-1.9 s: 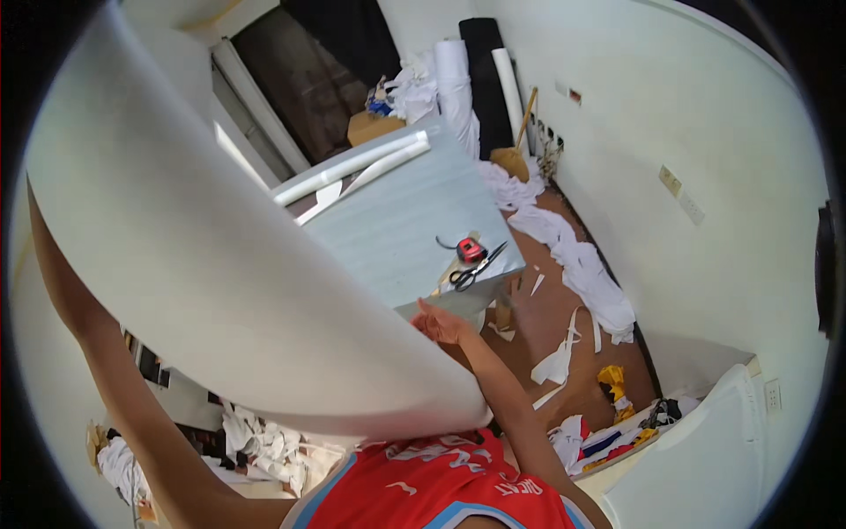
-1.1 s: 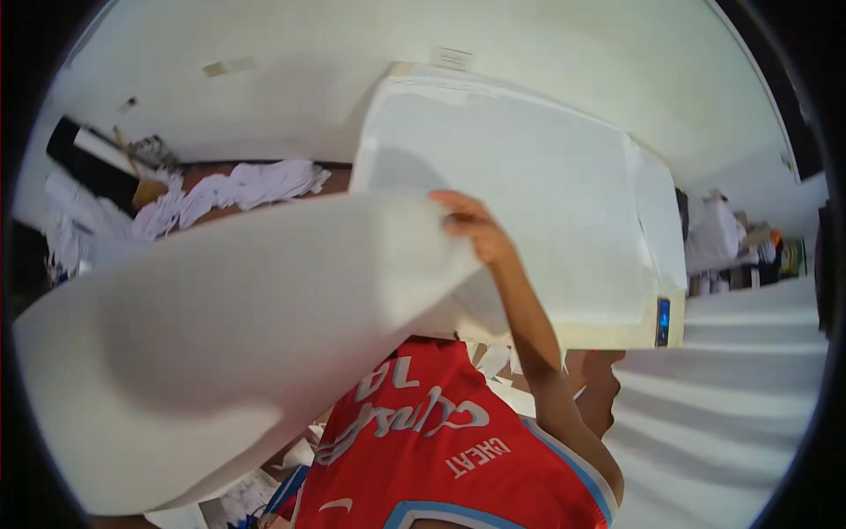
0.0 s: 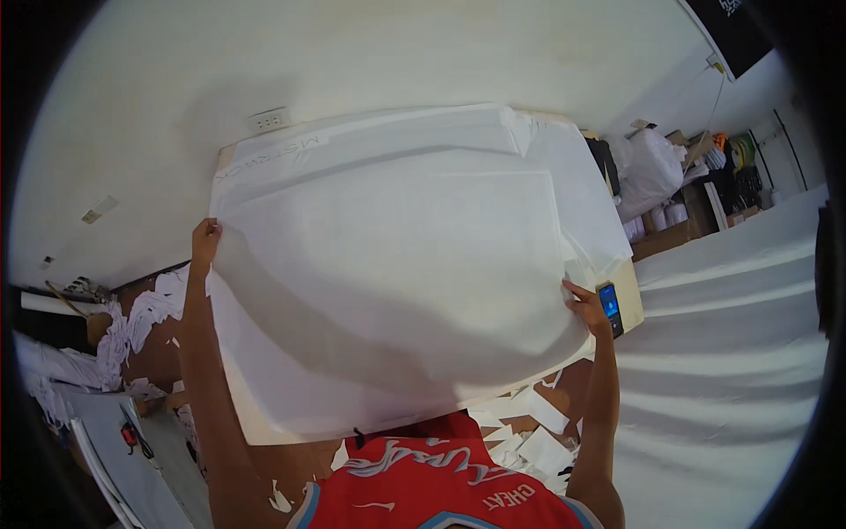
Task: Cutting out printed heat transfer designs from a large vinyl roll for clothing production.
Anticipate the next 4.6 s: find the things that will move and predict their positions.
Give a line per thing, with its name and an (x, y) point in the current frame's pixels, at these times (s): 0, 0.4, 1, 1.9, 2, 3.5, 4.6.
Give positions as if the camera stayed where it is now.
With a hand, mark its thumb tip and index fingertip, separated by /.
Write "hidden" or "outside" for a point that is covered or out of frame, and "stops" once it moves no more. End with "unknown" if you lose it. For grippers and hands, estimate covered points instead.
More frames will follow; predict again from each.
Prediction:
large white sheet: (394, 275) (396, 256) (397, 258) stops
left hand: (218, 228)/(218, 224) (220, 206)/(215, 191) (241, 198)/(225, 182) (370, 308)/(360, 278) (375, 315)/(365, 287) (385, 320)/(377, 301) (271, 480)/(265, 476)
right hand: (568, 304)/(565, 281) (564, 274)/(564, 255) (548, 247)/(548, 228) (382, 290)/(383, 253) (383, 307)/(383, 270) (524, 289)/(538, 267) (232, 454)/(223, 444)

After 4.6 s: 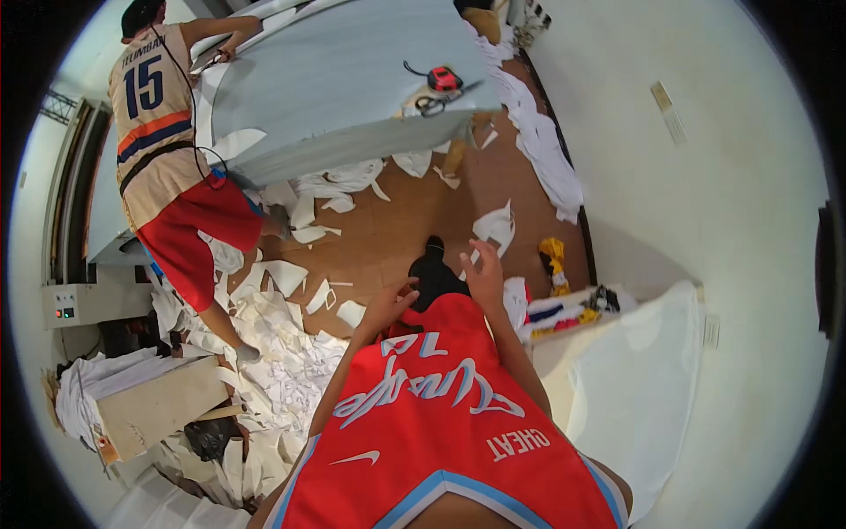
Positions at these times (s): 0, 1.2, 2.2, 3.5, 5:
left hand: (414, 293)/(413, 279) (334, 123)/(324, 106) (332, 126)/(315, 110) (275, 96)/(259, 90) (237, 207)/(229, 216)
right hand: (464, 256)/(474, 242) (436, 113)/(465, 105) unknown

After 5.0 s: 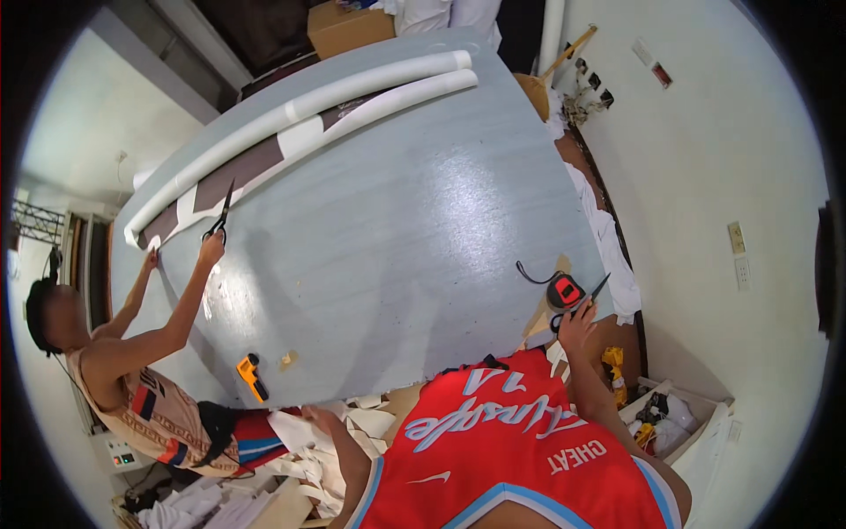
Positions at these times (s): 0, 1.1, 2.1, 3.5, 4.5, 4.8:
printed transfer paper roll: (293, 126) (327, 101) (323, 107) (320, 132) (322, 185) (322, 186)
left hand: (311, 403)/(301, 407) (406, 146)/(405, 145) (398, 141)/(398, 136) (416, 192)/(417, 191) (421, 283)/(421, 282) (419, 294)/(420, 289)
right hand: (567, 313)/(590, 297) (570, 325)/(590, 304) (569, 323)/(589, 305) (565, 187)/(565, 184) (503, 150)/(511, 157) (506, 148)/(512, 150)

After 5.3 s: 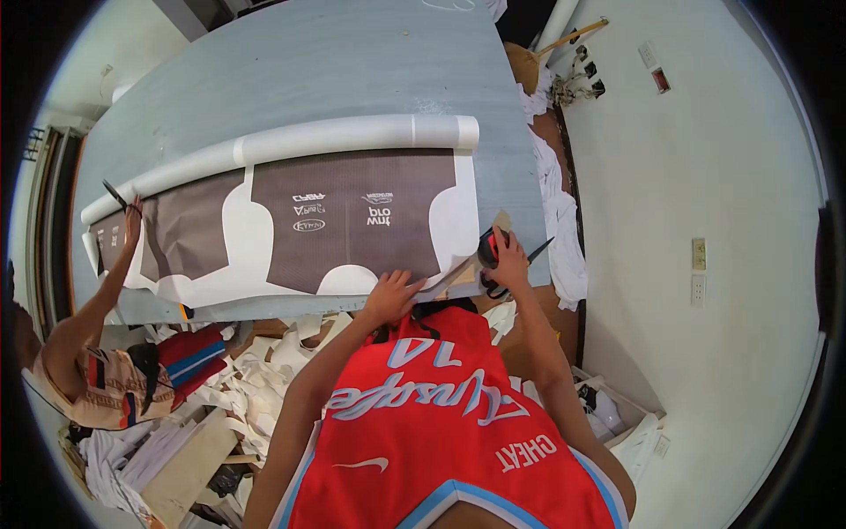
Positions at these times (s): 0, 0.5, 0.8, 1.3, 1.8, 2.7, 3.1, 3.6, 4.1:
printed transfer paper roll: (271, 205) (267, 195) (258, 190) (258, 190) (265, 181) (265, 194) (260, 196) (257, 200) (254, 210)
red and black tape measure: (492, 246) (471, 251) (377, 278) (391, 296) stops
black scissors: (526, 262) (526, 262) (526, 262) (526, 262) (517, 272) (517, 296) (515, 301) stops
left hand: (414, 298)/(421, 277) (427, 296)/(431, 276) (365, 315)/(357, 292) (373, 311)/(363, 305) (435, 273)/(437, 278) (440, 288)/(438, 294) stops
right hand: (490, 261)/(498, 225) (454, 265)/(475, 225) (379, 291)/(372, 254) (459, 282)/(475, 266) (506, 282)/(520, 283) (491, 303)/(501, 315) (495, 305)/(500, 319) (491, 305)/(495, 318) (489, 301)/(498, 310)

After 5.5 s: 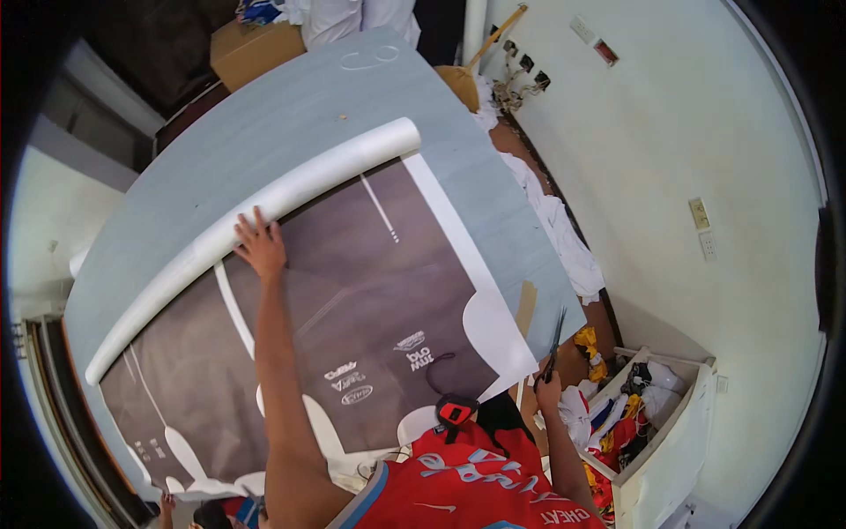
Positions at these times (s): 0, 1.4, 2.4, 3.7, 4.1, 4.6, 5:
printed transfer paper roll: (264, 304) (284, 329) (275, 351) (279, 352) (282, 356) (280, 336) (275, 330)
black scissors: (553, 354) (550, 388) (514, 401) (497, 360) (496, 335) (478, 294) (463, 264)
left hand: (273, 223)/(255, 206) (486, 421)/(493, 428) (494, 370)/(494, 377) (493, 385)/(496, 387) stops
right hand: (538, 373)/(544, 378) (546, 405)/(544, 411) (517, 424)/(520, 424) (494, 378)/(497, 386) (493, 353)/(501, 360) (476, 311)/(490, 321) (460, 277)/(475, 289)

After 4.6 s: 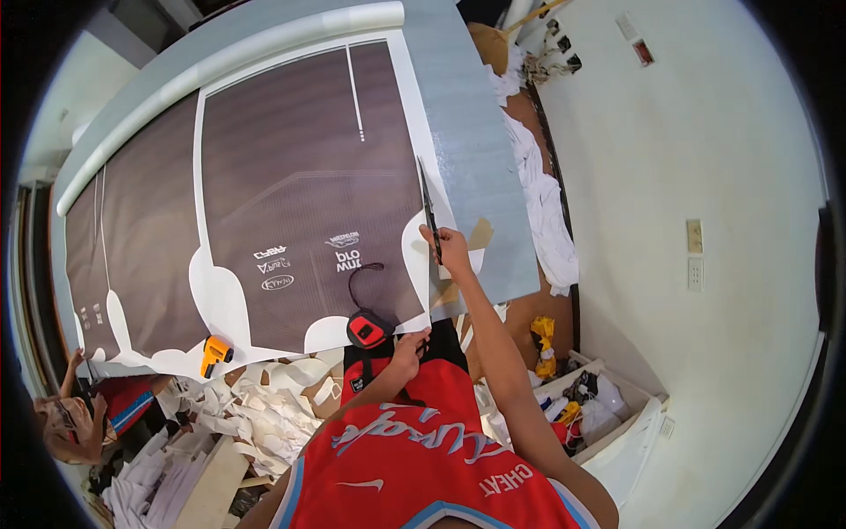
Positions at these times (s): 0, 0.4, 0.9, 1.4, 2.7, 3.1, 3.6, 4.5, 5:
printed transfer paper roll: (225, 198) (222, 192) (221, 180) (223, 177) (261, 204) (253, 224) (250, 220) (251, 227) (254, 238)
red and black tape measure: (369, 329) (369, 329) (369, 329) (369, 329) (369, 329) (369, 329) (356, 315) (351, 273) (351, 273)
black scissors: (430, 214) (423, 178) (412, 135) (404, 95) (492, 287) (468, 284) (462, 283) (463, 285) (452, 284)
left hand: (425, 330)/(426, 329) (426, 332)/(423, 332) (426, 335)/(423, 338) (427, 339)/(423, 343) (422, 312)/(429, 316) (422, 313)/(426, 314) (376, 312)/(343, 309) (423, 307)/(428, 309) (425, 307)/(428, 306)
right hand: (422, 230)/(435, 248) (415, 189)/(428, 208) (402, 139)/(416, 159) (394, 97)/(407, 115) (517, 288)/(525, 281) (488, 290)/(496, 276) (490, 288)/(495, 273) (493, 287)/(495, 275) (483, 284)/(487, 272)

